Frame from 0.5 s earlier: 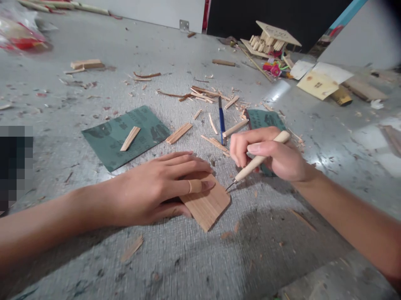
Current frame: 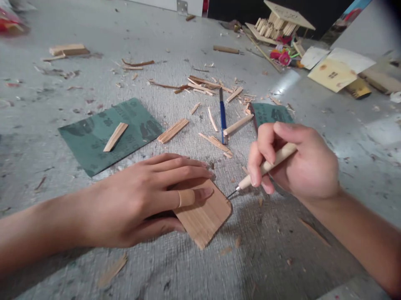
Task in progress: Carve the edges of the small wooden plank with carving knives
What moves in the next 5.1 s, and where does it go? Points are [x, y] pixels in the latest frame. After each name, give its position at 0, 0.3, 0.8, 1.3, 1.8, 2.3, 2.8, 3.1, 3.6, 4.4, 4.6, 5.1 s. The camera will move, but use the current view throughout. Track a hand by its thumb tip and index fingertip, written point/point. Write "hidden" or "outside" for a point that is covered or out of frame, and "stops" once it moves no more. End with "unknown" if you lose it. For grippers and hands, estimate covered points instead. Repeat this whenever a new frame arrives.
wooden-handled carving knife: [263, 169] [262, 164] [246, 175] [248, 182] [245, 190] [274, 155] [308, 177] [291, 182] [301, 199] [298, 199] [293, 202] [272, 182]
left hand: [188, 223]/[214, 196] [187, 220]/[212, 198] [186, 223]/[213, 199] [187, 227]/[213, 199] [188, 228]/[213, 200] [189, 231]/[214, 203] [188, 232]/[212, 203] [189, 230]/[213, 201] [191, 228]/[212, 201] [188, 227]/[207, 206] [188, 228]/[209, 206] [188, 234]/[211, 207]
right hand: [271, 124]/[278, 164] [259, 129]/[260, 136] [233, 159]/[250, 163] [239, 197]/[276, 181] [249, 188]/[278, 196] [268, 163]/[288, 158] [261, 161]/[246, 162] [257, 179]/[236, 196] [255, 185]/[245, 210] [247, 191]/[245, 218] [239, 192]/[244, 220] [233, 183]/[248, 215]

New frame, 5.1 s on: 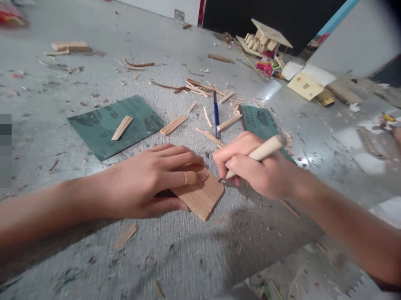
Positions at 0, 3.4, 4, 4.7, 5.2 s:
small wooden plank: [200, 191] [221, 190] [214, 183] [204, 196] [204, 196]
wooden-handled carving knife: [253, 157] hidden [260, 145] [256, 145] [255, 140]
left hand: [190, 204]/[208, 184] [357, 153]/[326, 168] [210, 208]/[213, 170] [197, 212]/[213, 172] [194, 209]/[216, 173]
right hand: [226, 161]/[236, 183] [228, 142]/[250, 160] [245, 134]/[290, 165] [248, 102]/[247, 163] [275, 71]/[261, 147]

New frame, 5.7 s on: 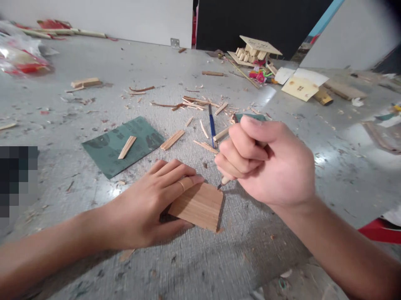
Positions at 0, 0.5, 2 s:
wooden-handled carving knife: [233, 168] [224, 173] [216, 188]
right hand: [246, 105]/[272, 158] [220, 133]/[263, 166] [218, 168]/[274, 198]

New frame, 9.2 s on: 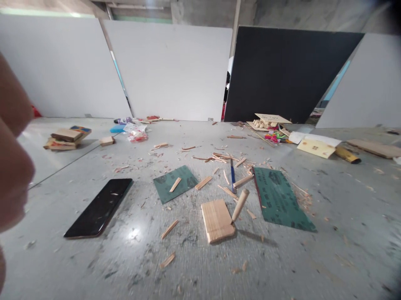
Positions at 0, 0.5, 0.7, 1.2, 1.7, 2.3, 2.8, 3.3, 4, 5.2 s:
small wooden plank: [217, 221] [217, 221] [217, 221] [218, 231] [226, 249] [225, 250] [226, 248] [226, 243] [229, 229] [224, 230]
wooden-handled carving knife: [239, 207] [239, 207] [239, 207] [239, 207] [250, 213] [266, 216] [265, 221] [271, 228] [263, 221] [256, 210]

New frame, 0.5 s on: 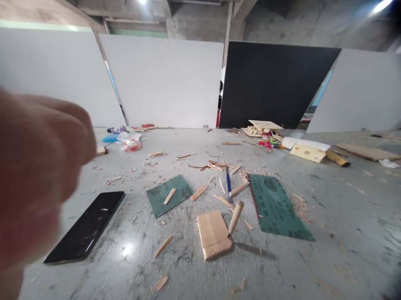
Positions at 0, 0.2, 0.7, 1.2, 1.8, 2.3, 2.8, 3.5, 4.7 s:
small wooden plank: [214, 234] [214, 234] [215, 244] [224, 264] [223, 266] [223, 264] [222, 258] [223, 246] [219, 245]
wooden-handled carving knife: [236, 219] [236, 219] [236, 219] [246, 223] [262, 226] [261, 231] [268, 239] [260, 231] [253, 219]

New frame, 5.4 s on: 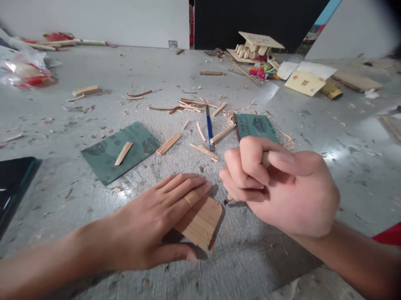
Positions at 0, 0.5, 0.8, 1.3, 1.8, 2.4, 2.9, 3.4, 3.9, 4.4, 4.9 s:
small wooden plank: [199, 220] [201, 221] [201, 221] [201, 219] [191, 213] [188, 207] [196, 211] [198, 206] [201, 209] stops
wooden-handled carving knife: [246, 181] [236, 194] [235, 194] [237, 198] [249, 180] hidden hidden hidden hidden [253, 179] [249, 171]
left hand: [198, 259]/[216, 190] [185, 241]/[218, 194] [208, 259]/[218, 192] [205, 253]/[218, 194] [192, 242]/[208, 186] [179, 212]/[188, 200] [201, 215]/[199, 210] [207, 213]/[202, 208] [206, 211]/[200, 212] stops
right hand: [271, 148]/[278, 180] [260, 172]/[273, 193] [257, 163]/[269, 189] [270, 165]/[277, 192] [266, 157]/[283, 185] unknown

